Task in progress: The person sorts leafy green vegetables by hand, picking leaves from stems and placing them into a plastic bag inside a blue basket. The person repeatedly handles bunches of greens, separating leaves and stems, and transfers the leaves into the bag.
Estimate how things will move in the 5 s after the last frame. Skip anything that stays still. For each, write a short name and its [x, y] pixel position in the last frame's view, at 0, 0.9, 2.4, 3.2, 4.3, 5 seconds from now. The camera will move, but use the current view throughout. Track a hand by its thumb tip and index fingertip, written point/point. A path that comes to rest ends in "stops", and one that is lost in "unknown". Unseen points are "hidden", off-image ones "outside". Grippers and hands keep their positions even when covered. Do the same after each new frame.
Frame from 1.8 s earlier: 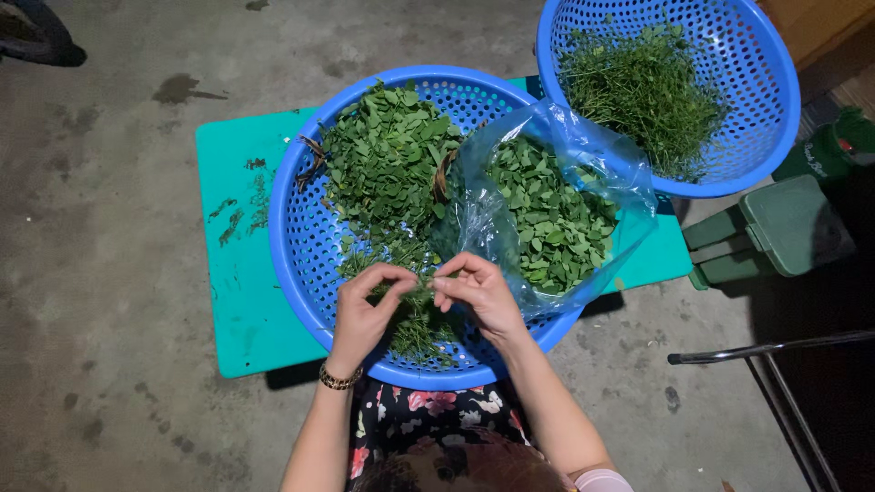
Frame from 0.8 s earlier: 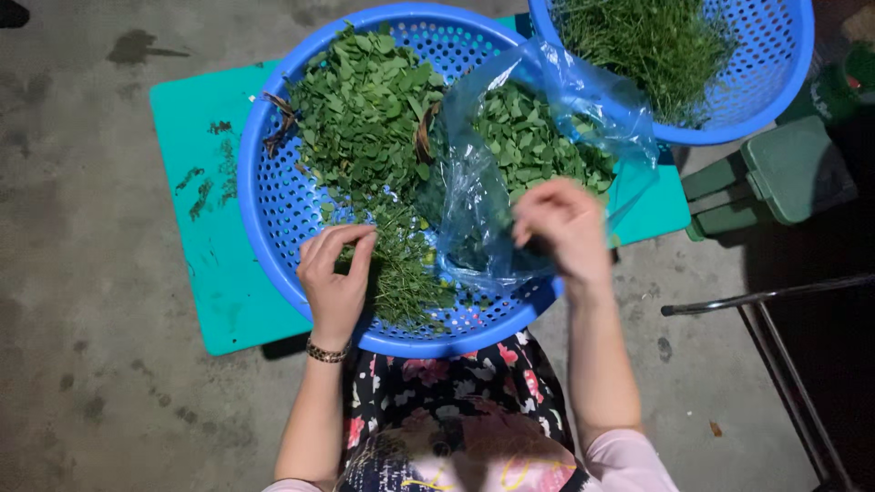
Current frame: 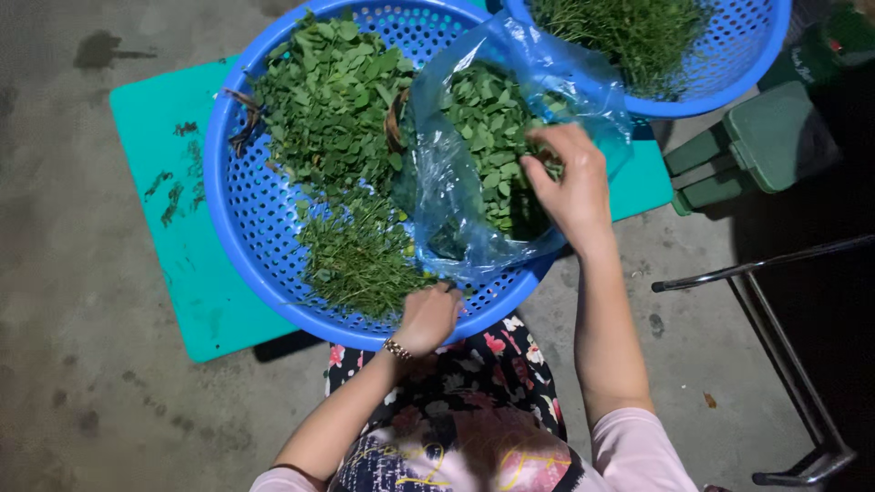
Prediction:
small green sprig: hidden hidden hidden hidden [300, 147] [368, 210]
left hand: [461, 304]/[460, 299] [454, 292]/[450, 287] [395, 295]/[391, 287] [404, 300]/[400, 287] [282, 147]/[274, 145] [346, 227]/[346, 219]
right hand: [525, 159]/[531, 138] [520, 224]/[520, 215] [454, 283]/[449, 268] [547, 161]/[547, 148] [533, 201]/[533, 193] [382, 218]/[379, 164]

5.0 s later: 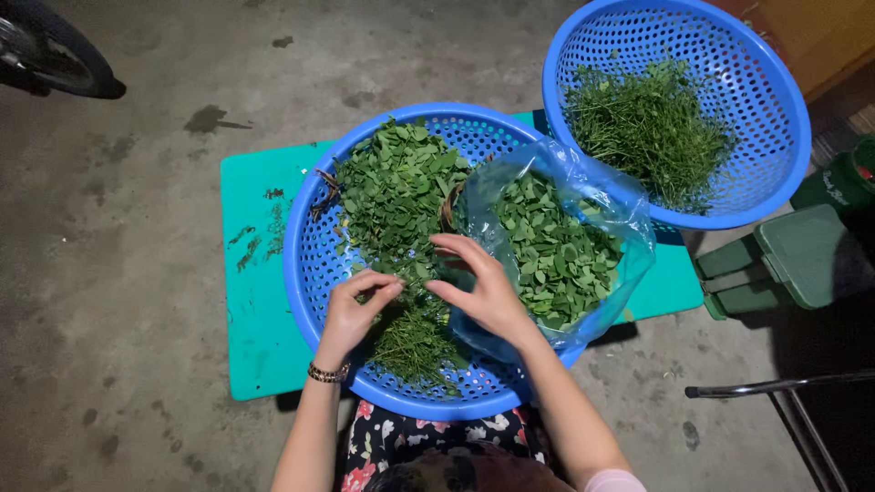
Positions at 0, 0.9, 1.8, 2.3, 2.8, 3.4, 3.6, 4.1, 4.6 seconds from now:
small green sprig: [416, 277] [386, 267] [424, 312] [426, 318] [421, 327] hidden hidden hidden hidden
left hand: [395, 290]/[395, 283] [375, 266]/[369, 262] [429, 322]/[418, 308] [415, 327]/[416, 308] [415, 328]/[412, 325] [379, 257]/[367, 253] [377, 238]/[353, 220] [356, 227]/[350, 215] [361, 215]/[356, 213]
right hand: [432, 286]/[435, 242] [541, 259]/[541, 241] [429, 304]/[428, 302] [431, 325]/[431, 326] [429, 328]/[429, 325] [550, 258]/[554, 249] [553, 266]/[559, 257] [554, 270]/[559, 266] [559, 269]/[565, 257]

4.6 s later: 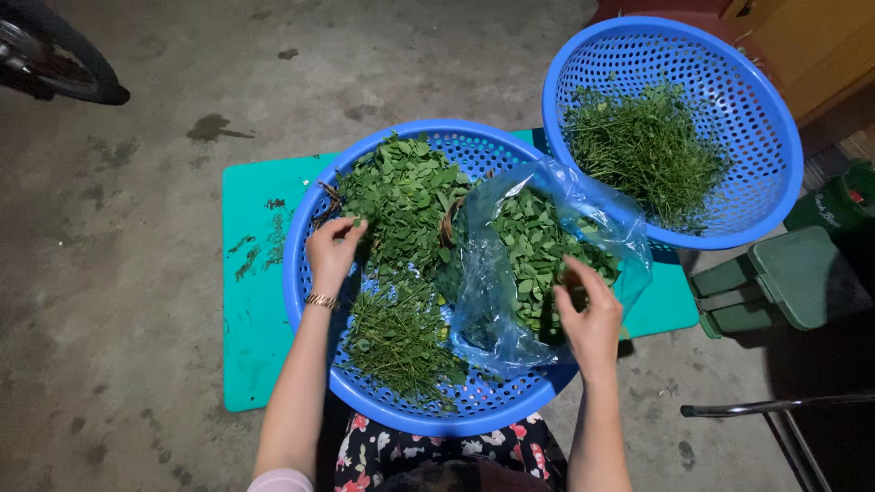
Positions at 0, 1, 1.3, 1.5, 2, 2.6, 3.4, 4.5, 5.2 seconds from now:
small green sprig: [361, 221] [479, 315] [448, 310] [443, 338] hidden hidden hidden hidden hidden
leafy green sprig: hidden hidden hidden hidden hidden hidden [421, 269] [397, 298] [413, 308]
left hand: [364, 225]/[358, 223] [479, 327]/[474, 323] [457, 323]/[450, 323] [444, 348]/[441, 347] [415, 350]/[406, 331] [369, 226]/[363, 226] [383, 285]/[377, 282] [365, 299]/[363, 294] [391, 292]/[397, 273]
right hand: [558, 286]/[564, 274] [492, 314]/[490, 308] [564, 271]/[565, 261] [565, 275]/[566, 241] [568, 268]/[572, 253] [558, 276]/[560, 265] [466, 275]/[469, 264] [427, 322]/[431, 308] [429, 303]/[432, 296]

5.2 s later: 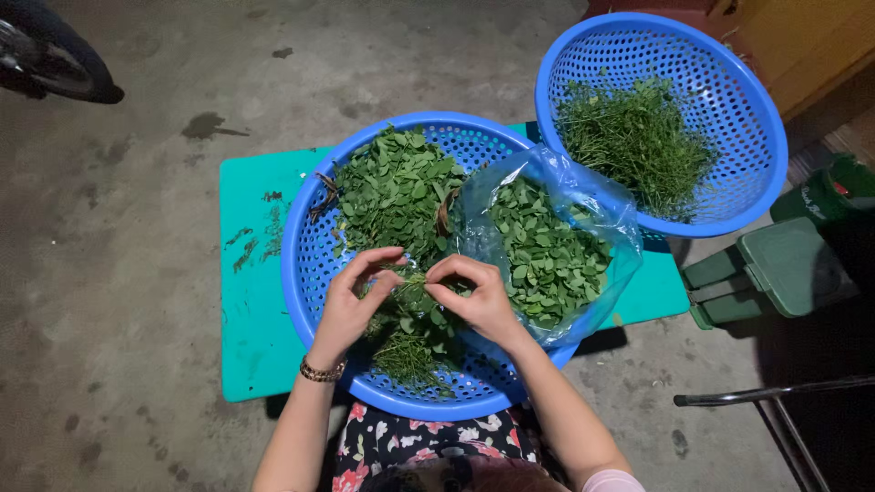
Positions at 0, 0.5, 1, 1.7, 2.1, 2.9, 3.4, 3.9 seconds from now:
leafy green sprig: [416, 294] [412, 296] [442, 306] [417, 270] [431, 270] [359, 270] hidden hidden
left hand: [394, 278]/[400, 259] [377, 278]/[377, 268] [421, 272]/[418, 271] [385, 249]/[382, 246] [395, 255]/[396, 246] [326, 257]/[322, 258] [358, 321]/[354, 318] [369, 218]/[369, 215]
right hand: [431, 288]/[433, 282] [441, 293]/[443, 286] [451, 287]/[452, 283] [549, 229]/[552, 226] [506, 230]/[502, 224] [513, 245]/[515, 239] [558, 208]/[560, 196] [539, 232]/[544, 223]

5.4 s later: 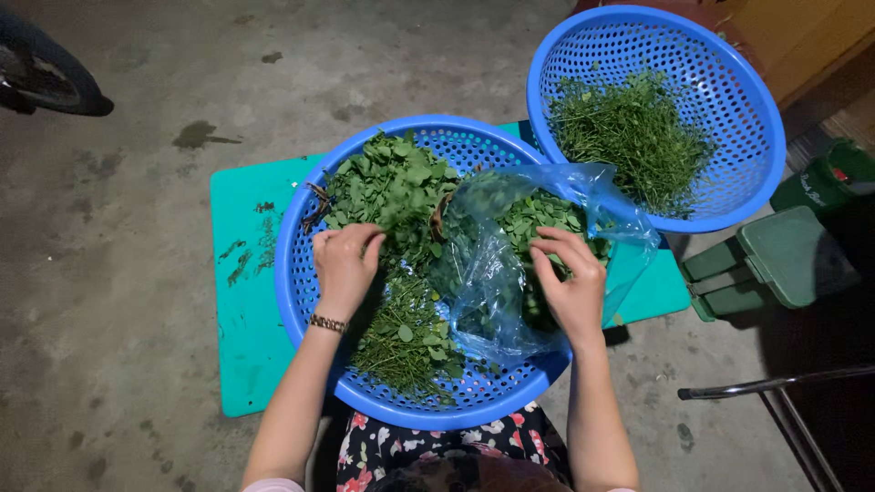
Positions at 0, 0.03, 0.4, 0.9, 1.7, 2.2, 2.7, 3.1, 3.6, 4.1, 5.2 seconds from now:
leafy green sprig: [405, 219] [410, 222] [438, 280] [421, 296] [415, 295] [433, 299] [401, 339] hidden hidden hidden hidden
long leafy green sprig: hidden hidden hidden hidden hidden hidden hidden hidden [390, 204] [392, 165] [482, 232]
left hand: [380, 237]/[379, 233] [384, 240]/[383, 236] [413, 286]/[421, 273] [404, 282]/[401, 281] [389, 282]/[392, 278] [412, 294]/[415, 293] [378, 339]/[379, 334] [342, 310]/[354, 289] [365, 231]/[362, 229] [364, 219]/[362, 216] [422, 264]/[419, 261]
right hand: [536, 251]/[537, 242] [530, 252]/[531, 243] [446, 281]/[422, 241] [441, 303]/[450, 315] [505, 248]/[507, 224] [499, 282]/[495, 280] [571, 226]/[573, 218] [562, 249]/[563, 236] [552, 263]/[554, 251] [535, 269]/[536, 257] [465, 283]/[465, 268]

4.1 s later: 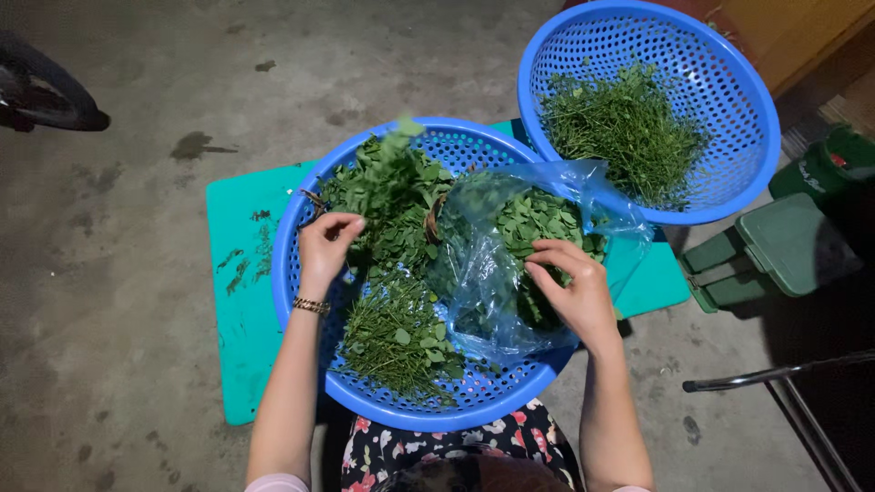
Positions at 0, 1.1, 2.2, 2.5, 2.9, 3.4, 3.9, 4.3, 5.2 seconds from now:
long leafy green sprig: [387, 171] [476, 234] [467, 231] [461, 234] [389, 210] [435, 214] [465, 222] [474, 241] [447, 246]
left hand: [361, 225]/[359, 222] [417, 268]/[414, 265] [410, 274]/[409, 272] [409, 273]/[408, 272] [351, 265]/[355, 260] [399, 279]/[410, 277] [423, 286]/[432, 287] [431, 292]/[441, 296] [400, 301]/[409, 302]
right hand: [530, 269]/[532, 258] [462, 285]/[461, 271] [495, 279]/[494, 272] [523, 280]/[522, 273] [578, 236]/[581, 228] [557, 242]/[559, 222] [507, 284]/[500, 269] [461, 291]/[461, 285] [556, 258]/[554, 233]

